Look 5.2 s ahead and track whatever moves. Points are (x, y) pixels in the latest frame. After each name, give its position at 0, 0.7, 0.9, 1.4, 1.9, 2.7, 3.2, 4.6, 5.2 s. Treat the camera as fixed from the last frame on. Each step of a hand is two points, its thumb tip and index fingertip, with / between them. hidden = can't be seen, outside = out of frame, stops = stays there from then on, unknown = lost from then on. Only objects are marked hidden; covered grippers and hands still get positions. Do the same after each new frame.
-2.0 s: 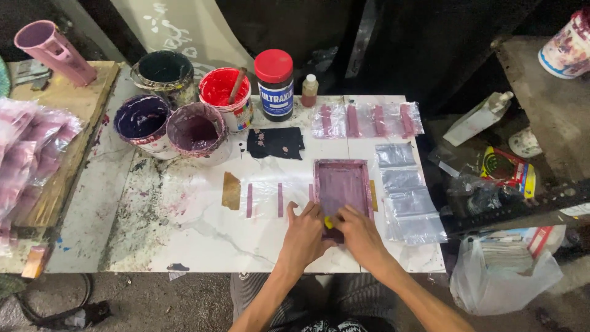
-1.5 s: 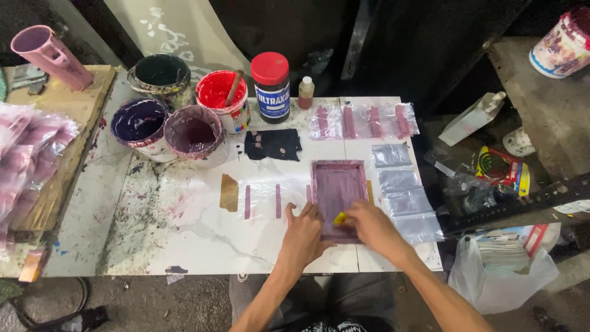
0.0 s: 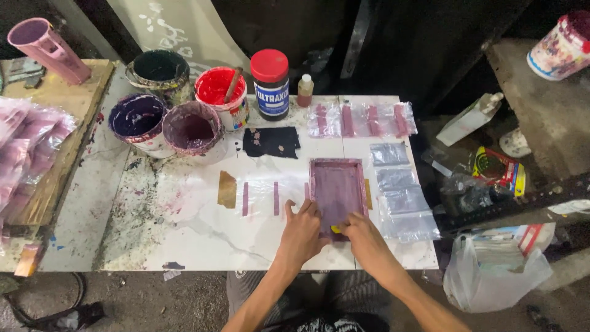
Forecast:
small yellow squeegee: (336, 229) (326, 222) (324, 231) (333, 216) (343, 230) (338, 215) (342, 228) (346, 233) (347, 199)
right hand: (352, 233)/(333, 227) (330, 225)/(328, 234) (331, 232)/(329, 239) (334, 217)/(331, 219) (353, 233)/(346, 239) (350, 217)/(337, 214) (350, 228)/(345, 235) (356, 232)/(353, 244) (349, 200)/(342, 196)

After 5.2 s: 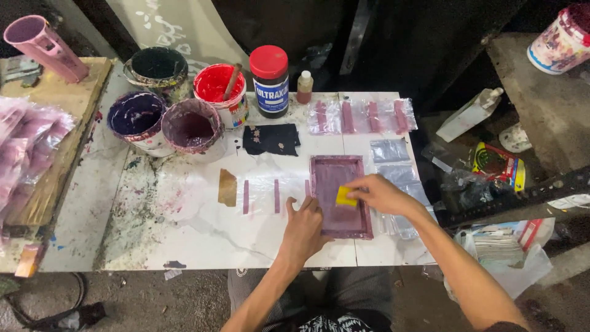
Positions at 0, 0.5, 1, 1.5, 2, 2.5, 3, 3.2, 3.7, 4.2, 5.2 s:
small yellow squeegee: (347, 196) (338, 169) (335, 171) (335, 217) (324, 166) (325, 211) (339, 167) (340, 177) (344, 189) (336, 198) (335, 196)
right hand: (349, 197)/(342, 193) (342, 173)/(338, 173) (342, 174)/(338, 177) (345, 226)/(336, 224) (331, 167)/(325, 169) (331, 214)/(329, 217) (348, 169)/(340, 170) (348, 181)/(342, 182) (363, 197)/(339, 194) (345, 209)/(332, 200) (345, 201)/(338, 199)

